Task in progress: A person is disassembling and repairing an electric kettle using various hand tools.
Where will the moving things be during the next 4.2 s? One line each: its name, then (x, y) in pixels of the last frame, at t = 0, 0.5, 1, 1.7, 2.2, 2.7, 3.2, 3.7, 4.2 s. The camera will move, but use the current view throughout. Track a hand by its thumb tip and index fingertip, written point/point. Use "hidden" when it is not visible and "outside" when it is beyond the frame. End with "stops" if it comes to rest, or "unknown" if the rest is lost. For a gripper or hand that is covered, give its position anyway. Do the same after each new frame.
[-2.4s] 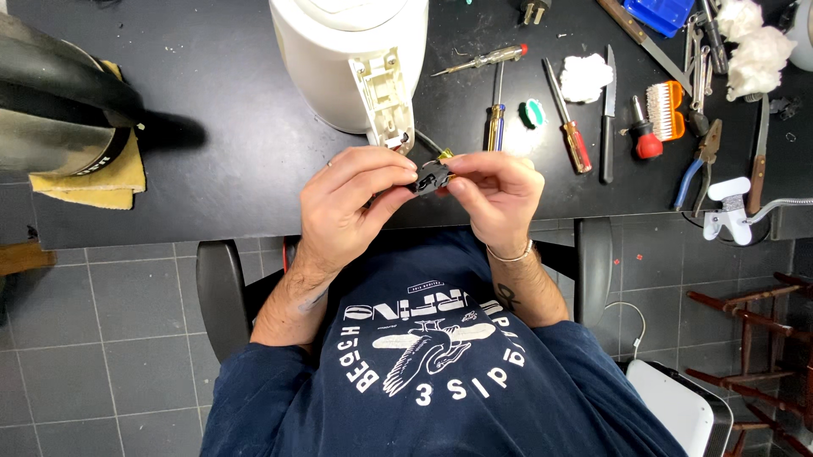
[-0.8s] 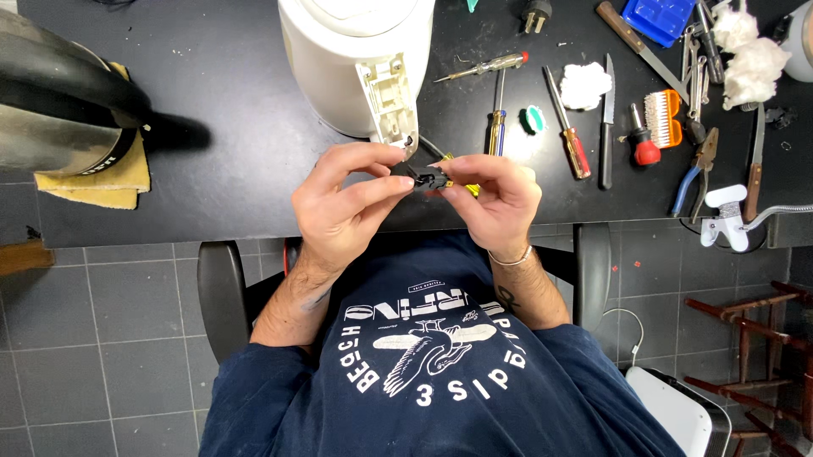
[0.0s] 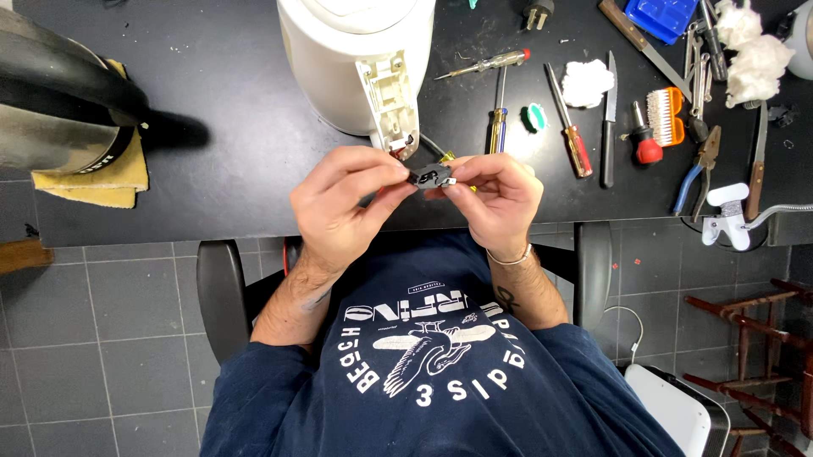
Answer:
white electric kettle: (358, 57) (358, 57) (358, 57) (358, 57) (358, 57) (358, 57) outside stops
small black kettle switch: (431, 176) (438, 169) (442, 163) (434, 161) (392, 125) (401, 110) (397, 101) stops
left hand: (412, 177)/(404, 175) (412, 176)/(413, 175) (422, 170)/(424, 167) (416, 163)/(424, 156) (406, 146)/(380, 93) (427, 137)/(388, 81) (420, 129)/(381, 78) (398, 115)/(376, 69) (412, 114)/(384, 78)
right hand: (444, 185)/(457, 175) (450, 179)/(455, 152) (450, 173)/(456, 155) (430, 183)/(450, 168) (399, 141)/(411, 149) (432, 134)/(441, 133) (425, 124)/(418, 120) (419, 125)/(414, 119) (419, 133)/(426, 124)

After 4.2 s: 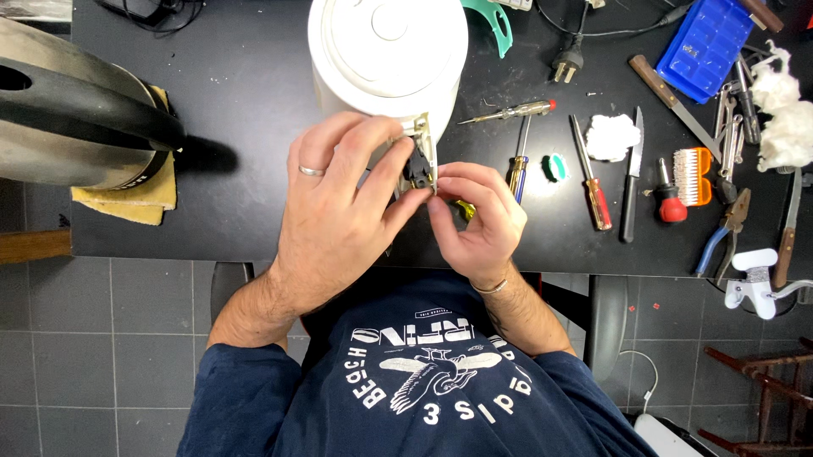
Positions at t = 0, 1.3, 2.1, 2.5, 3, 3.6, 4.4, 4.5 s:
white electric kettle: (387, 74) (386, 74) (388, 79) (387, 81) (386, 98) stops
left hand: (430, 178)/(405, 144) (411, 174)/(414, 151) (413, 189)/(389, 151) (421, 201)/(378, 138) (412, 202)/(425, 191) (422, 204)/(433, 191) (417, 196)/(423, 194) (418, 194)/(425, 194)
right hand: (436, 190)/(443, 183) (426, 197)/(446, 182) (427, 199)/(449, 183) (425, 187)/(439, 185) (434, 186)/(432, 191) (431, 192)/(430, 198) stops

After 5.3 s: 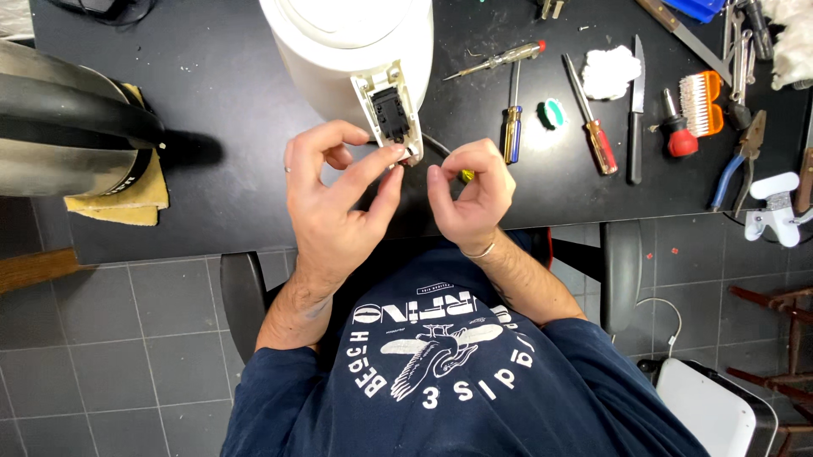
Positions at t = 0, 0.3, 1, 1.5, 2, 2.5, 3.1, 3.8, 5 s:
white electric kettle: (349, 57) (349, 57) (353, 66) (353, 64) (350, 66) (357, 57) (370, 8) stops
small black kettle switch: (389, 113) (389, 113) (389, 113) (389, 113) (389, 113) (389, 113) (389, 113) (431, 97) (429, 105)
left hand: (393, 158)/(399, 145) (392, 174)/(392, 155) (414, 149)/(407, 148) (405, 152)/(407, 154) (417, 168)/(418, 175) (446, 167)/(442, 163) (460, 141)/(453, 142) (434, 119)/(424, 69) (433, 120)/(417, 78)
right hand: (435, 158)/(445, 167) (422, 160)/(436, 166) (419, 154)/(414, 150) (417, 155)/(413, 152) (422, 151)/(418, 148) (453, 131)/(450, 124) (460, 130)/(459, 140) (455, 134)/(458, 142) (454, 135)/(461, 140)

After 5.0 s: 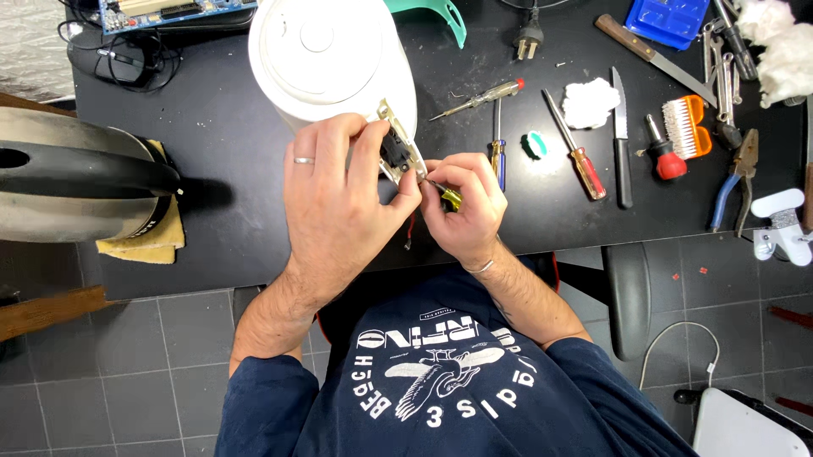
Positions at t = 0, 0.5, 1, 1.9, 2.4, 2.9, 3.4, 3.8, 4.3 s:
white electric kettle: (333, 74) (328, 70) (325, 71) (316, 71) (315, 76) (315, 81) (312, 84) (320, 87) (320, 87)
small black kettle switch: (394, 151) (380, 151) (376, 153) (368, 148) (366, 144) (357, 144) (396, 177) (417, 163) (418, 163)
left hand: (401, 163)/(380, 129) (387, 169)/(368, 127) (379, 167)/(361, 133) (347, 123)/(344, 87) (351, 138)/(354, 125) (350, 142)/(359, 116) (363, 155)/(350, 129) (399, 173)/(349, 143) (379, 152)/(384, 185)
right hand: (428, 173)/(433, 178) (412, 179)/(416, 181) (406, 180)/(412, 182) (382, 165)/(375, 144) (380, 162)/(374, 142) (372, 155)/(362, 137) (394, 187)/(397, 158) (405, 179)/(412, 164) (404, 182)/(401, 170)

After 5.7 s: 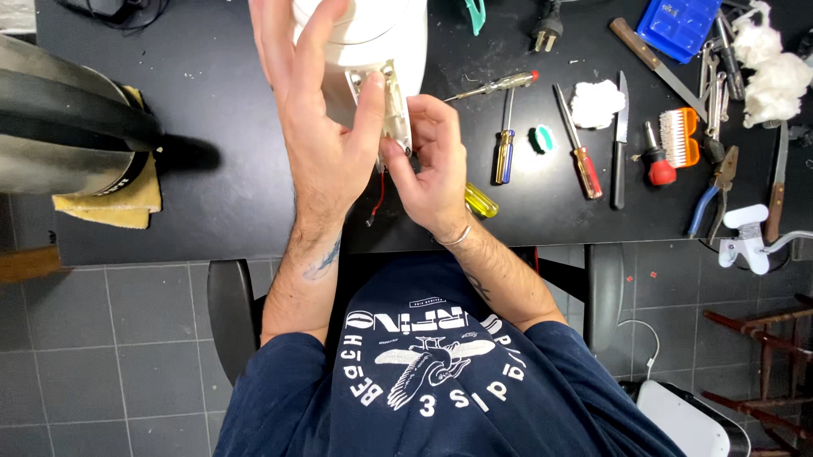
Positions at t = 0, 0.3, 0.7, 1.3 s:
left hand: (375, 73)/(349, 5) (373, 65)/outside (370, 60)/outside (368, 112)/(331, 35)
right hand: (388, 141)/(406, 105) (396, 133)/(386, 112) (393, 123)/(388, 130) (394, 154)/(379, 115)

